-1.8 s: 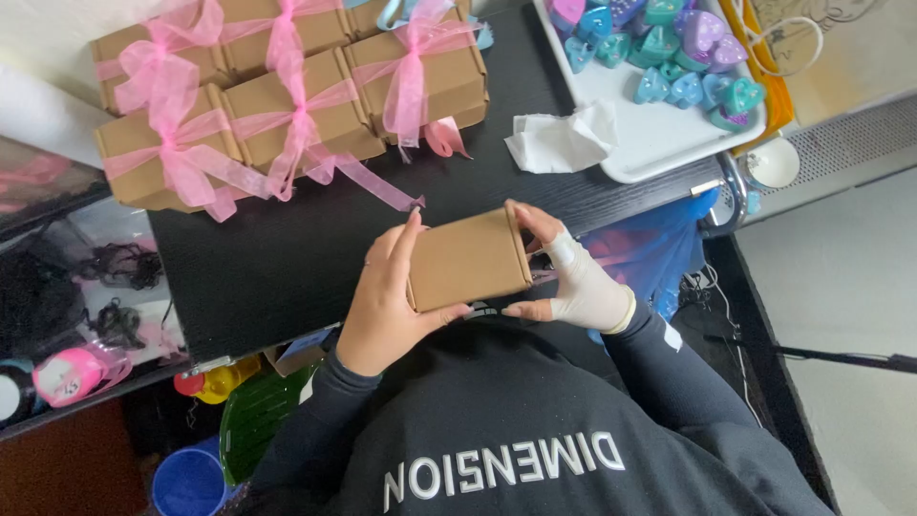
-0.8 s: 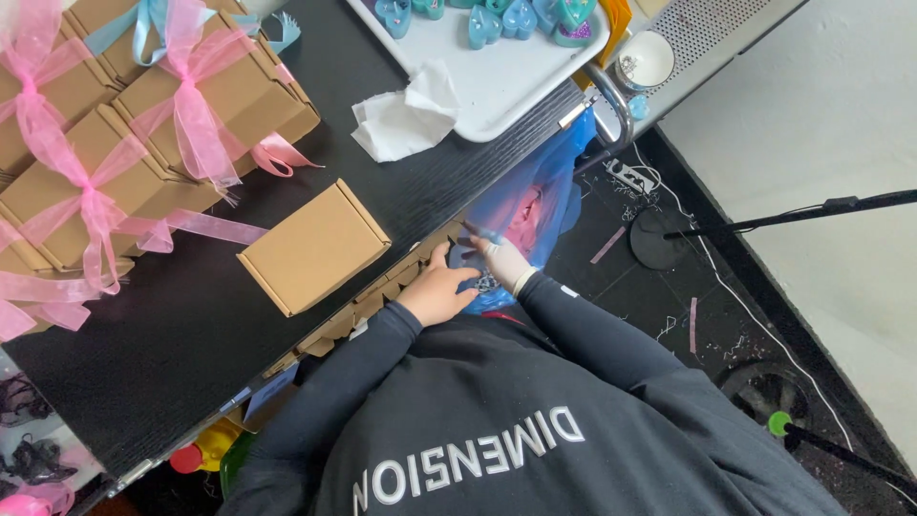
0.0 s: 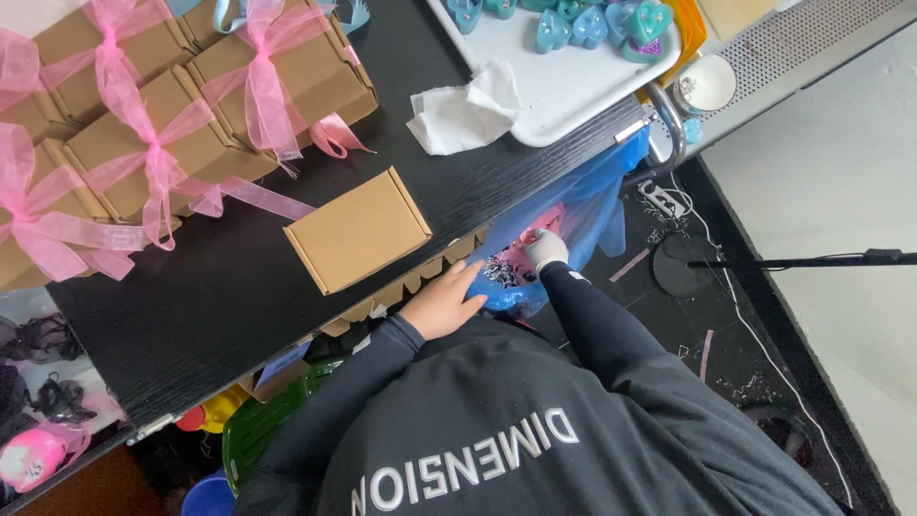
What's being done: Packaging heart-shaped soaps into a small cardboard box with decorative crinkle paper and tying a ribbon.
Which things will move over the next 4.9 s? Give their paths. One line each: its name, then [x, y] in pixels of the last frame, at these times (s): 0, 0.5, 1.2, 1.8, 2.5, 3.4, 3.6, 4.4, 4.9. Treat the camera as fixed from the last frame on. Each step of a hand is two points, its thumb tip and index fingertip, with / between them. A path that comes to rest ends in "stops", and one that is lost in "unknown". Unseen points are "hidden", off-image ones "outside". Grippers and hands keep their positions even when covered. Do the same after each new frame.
small cardboard box: [357, 231] [357, 231] [357, 231] [357, 231] [357, 231] [357, 231] [357, 231] [319, 275] [363, 300]
sheer pink ribbon: hidden [542, 250] [511, 277] [503, 266] [401, 326] [393, 306] [374, 317] hidden hidden
blue plastic bag: [556, 229] [545, 237] [543, 229] [430, 329] stops
left hand: [482, 297]/[478, 260] [476, 286]/[475, 253] [479, 281]/[470, 239] [437, 345]/[430, 346] [306, 345]/[302, 350] [273, 359]/[276, 367] [292, 353]/[296, 358] [306, 345]/[344, 309] [315, 344]/[330, 300]
right hand: [516, 247]/[525, 237] [529, 272]/[539, 243] [521, 293]/[508, 274] [684, 142]/[625, 195] [493, 306]/[477, 293] [508, 242]/[484, 207] [421, 246]/[399, 189] [339, 340]/[317, 233] [387, 244]/[319, 257]

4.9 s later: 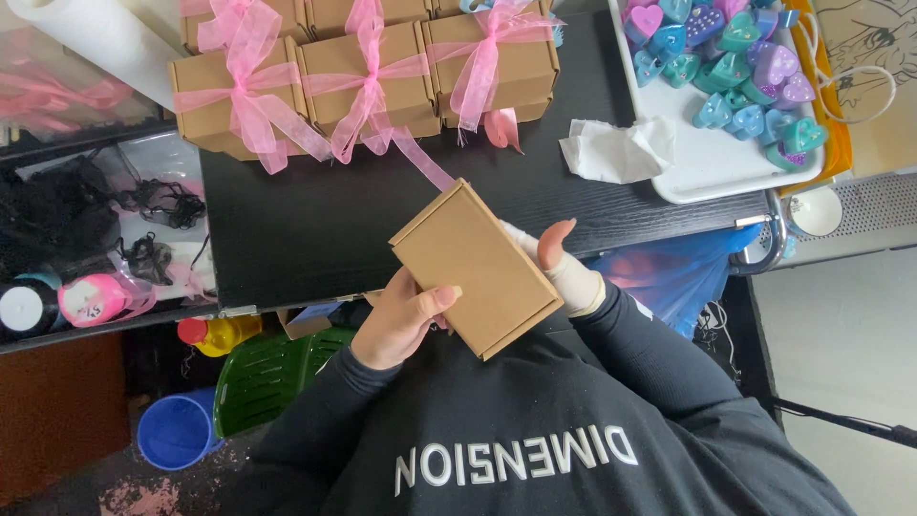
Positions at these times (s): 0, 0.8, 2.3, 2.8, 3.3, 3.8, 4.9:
small cardboard box: [476, 269] [469, 243] [478, 228] [478, 255] [474, 248] [474, 250] [479, 253]
sheer pink ribbon: hidden [534, 274] [501, 228] [506, 213] [525, 212] [536, 207] [537, 206]
left hand: [444, 288]/[455, 257] [466, 237]/[419, 182] [511, 289]/[452, 161] [492, 320]/[471, 192] [491, 307]/[507, 215] [486, 311]/[501, 217] [489, 315]/[506, 222]
right hand: [565, 224]/[465, 216] [494, 232]/[491, 171] [518, 208]/[487, 186] [510, 184]/[484, 147] [575, 194]/[546, 198] [626, 161]/[567, 173] [607, 176]/[601, 188]

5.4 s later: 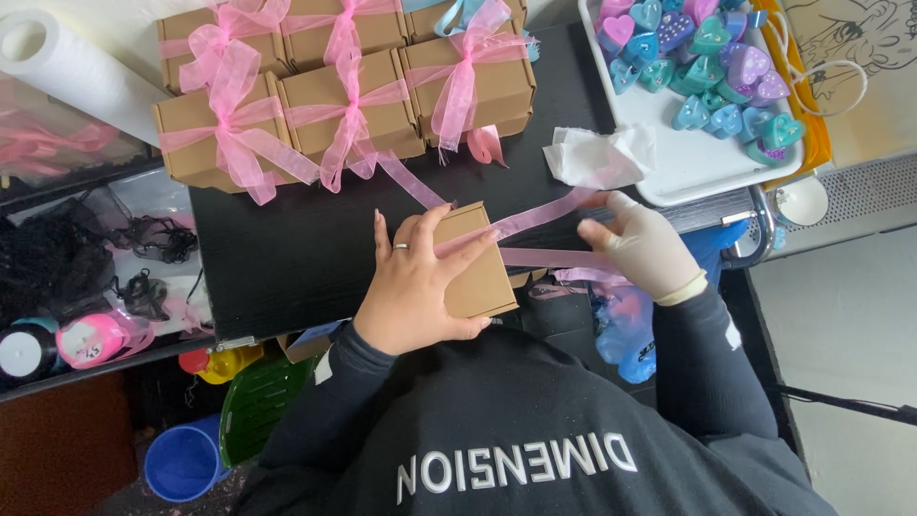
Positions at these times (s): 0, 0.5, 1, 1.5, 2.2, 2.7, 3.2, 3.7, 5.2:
small cardboard box: [468, 262] [470, 260] [462, 234] [467, 261] [495, 252] [507, 255] [524, 264] [563, 286] [459, 305]
sheer pink ribbon: [516, 225] [506, 240] [507, 235] [470, 262] [481, 255] [496, 258] [516, 271] [565, 291] [457, 314]
left hand: [483, 327]/[493, 234] [484, 325]/[493, 249] [490, 274]/[463, 216] [476, 256]/[479, 243] [456, 262]/[468, 230] [458, 250]/[472, 225] [469, 259]/[475, 240] [413, 309]/[441, 307] [384, 284]/[431, 272]
right hand: [589, 208]/[592, 206] [533, 254]/[547, 216] [417, 316]/[422, 294] [486, 222]/[478, 201] [515, 237]/[529, 229] [538, 283]/[545, 292] [568, 277]/[563, 295] [626, 276]/[627, 283] [539, 311]/[520, 297]

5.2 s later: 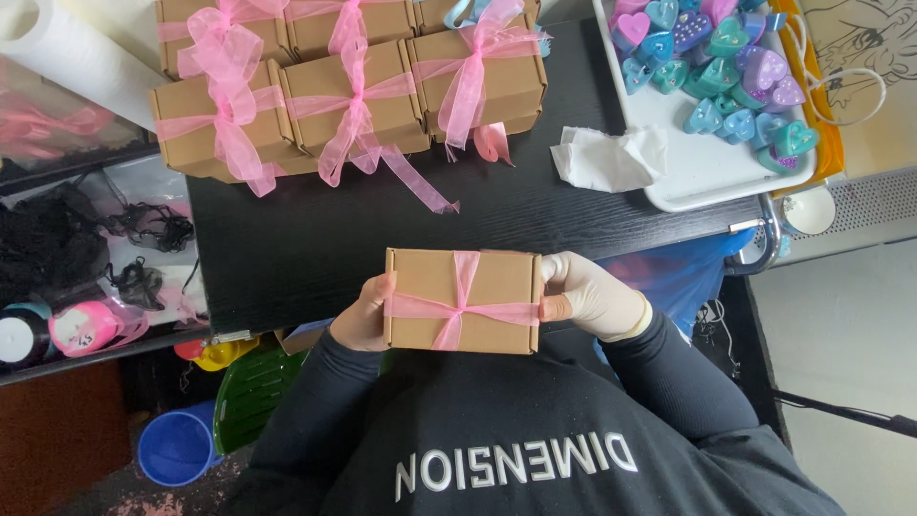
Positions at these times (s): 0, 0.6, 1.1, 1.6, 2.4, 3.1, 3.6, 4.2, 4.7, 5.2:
small cardboard box: [463, 301] [465, 271] [470, 237] [471, 236] [467, 235] [464, 242] [466, 241] [477, 237] stops
sheer pink ribbon: [460, 310] [465, 276] [470, 237] [469, 231] [475, 233] [457, 244] [465, 237] [475, 229] [474, 221] [474, 220]
left hand: [388, 277]/[435, 266] [399, 244]/[443, 235] [467, 231]/[423, 196] [459, 230]/[422, 194] [522, 292]/[517, 249] [380, 192]/[353, 189] [473, 254]/[454, 232] [472, 234]/[463, 228] [474, 237]/[463, 231] [480, 237]/[467, 234]
right hand: [543, 310]/[524, 295] [531, 280]/[552, 287] [520, 247]/[541, 260] [519, 228]/[515, 249] [531, 215]/[521, 243] [527, 225]/[526, 255] [533, 222]/[527, 252] [531, 224]/[532, 249] [475, 272]/[513, 264] [486, 254]/[502, 229]

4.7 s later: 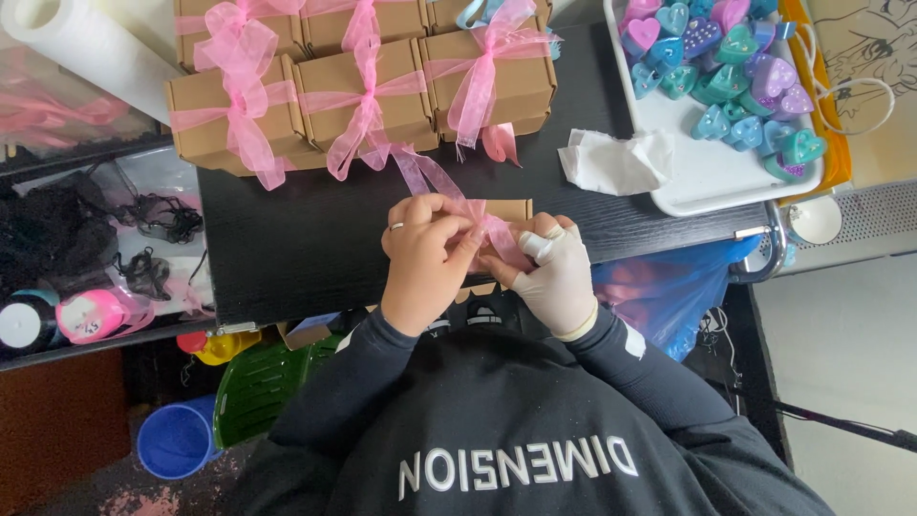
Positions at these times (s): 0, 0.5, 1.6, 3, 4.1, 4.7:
sheer pink ribbon: [481, 219] [481, 218] [480, 249] stops
left hand: [481, 235]/[469, 229] [487, 235]/[473, 232] [469, 241]/[471, 231] [446, 264]/[427, 273] [464, 304]/[435, 320] [430, 278]/[437, 298]
right hand: [481, 270]/[519, 263] [492, 253]/[509, 228] [585, 310]/[598, 307] [499, 247]/[509, 231] [510, 260]/[501, 250] [507, 255]/[490, 243]

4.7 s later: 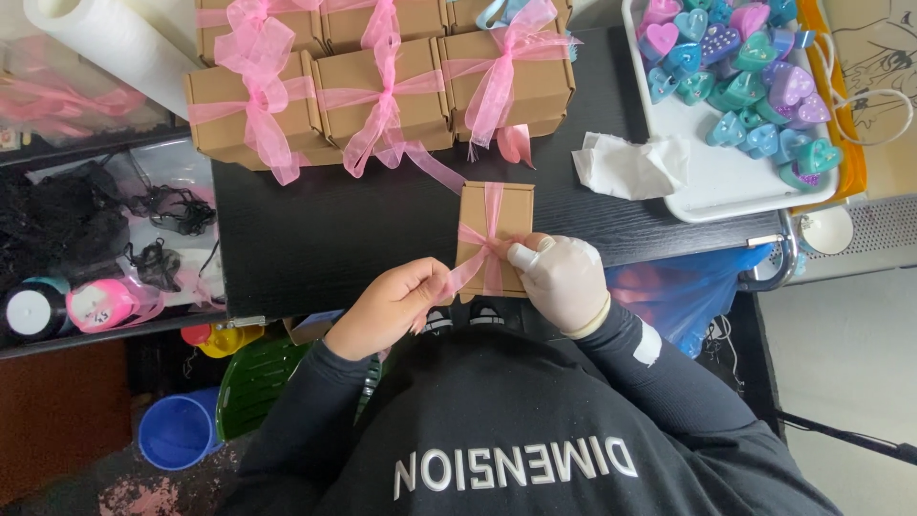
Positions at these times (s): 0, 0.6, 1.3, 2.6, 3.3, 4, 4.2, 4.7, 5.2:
small cardboard box: [496, 239] [496, 239] [501, 244] [493, 217] [499, 250] [503, 264] stops
sheer pink ribbon: [490, 244] [496, 245] [503, 261] [492, 254] [501, 261] [507, 271] stops
left hand: [439, 276]/[446, 296] [482, 260]/[509, 244] [493, 270]/[511, 269] [503, 256]/[509, 232] [498, 259]/[504, 256] [501, 267]/[512, 263] [502, 265]/[514, 266] [507, 269]/[490, 236] [506, 282]/[494, 238]
right hand: [517, 255]/[501, 243] [524, 258]/[516, 254] [527, 261]/[513, 255] [489, 281]/[508, 239] [519, 254]/[550, 238] [525, 255]/[537, 256] [521, 257]/[533, 245] [512, 287]/[528, 273] [524, 284]/[535, 275]

